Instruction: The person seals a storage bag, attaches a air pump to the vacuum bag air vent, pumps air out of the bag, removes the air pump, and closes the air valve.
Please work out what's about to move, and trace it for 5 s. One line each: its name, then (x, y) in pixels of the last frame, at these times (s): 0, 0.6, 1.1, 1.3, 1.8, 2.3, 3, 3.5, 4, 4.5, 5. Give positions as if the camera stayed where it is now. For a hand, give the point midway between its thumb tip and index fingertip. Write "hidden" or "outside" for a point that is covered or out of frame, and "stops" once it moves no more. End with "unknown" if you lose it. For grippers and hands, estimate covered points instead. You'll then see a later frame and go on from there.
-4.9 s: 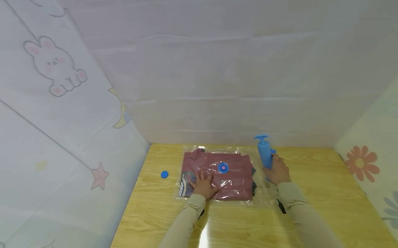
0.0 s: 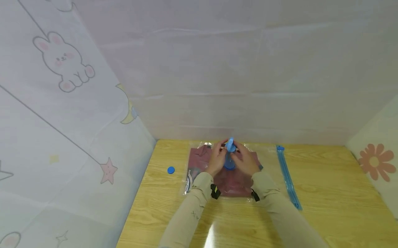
left hand: (232, 143) (231, 148) (229, 152) (233, 153) (235, 153) (235, 153) (234, 154) (235, 155) (234, 152) (231, 159) (227, 174)

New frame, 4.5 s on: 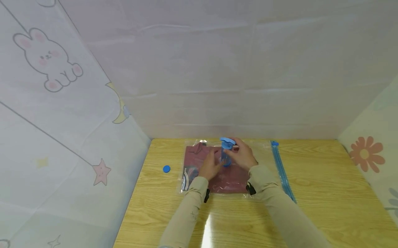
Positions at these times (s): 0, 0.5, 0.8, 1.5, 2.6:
left hand: (226, 156) (223, 171) (223, 172) (224, 170) (231, 146)

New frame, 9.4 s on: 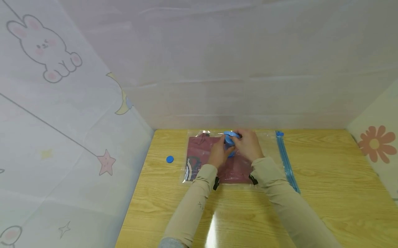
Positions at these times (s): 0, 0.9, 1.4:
right hand: (235, 135) (236, 134) (242, 117)

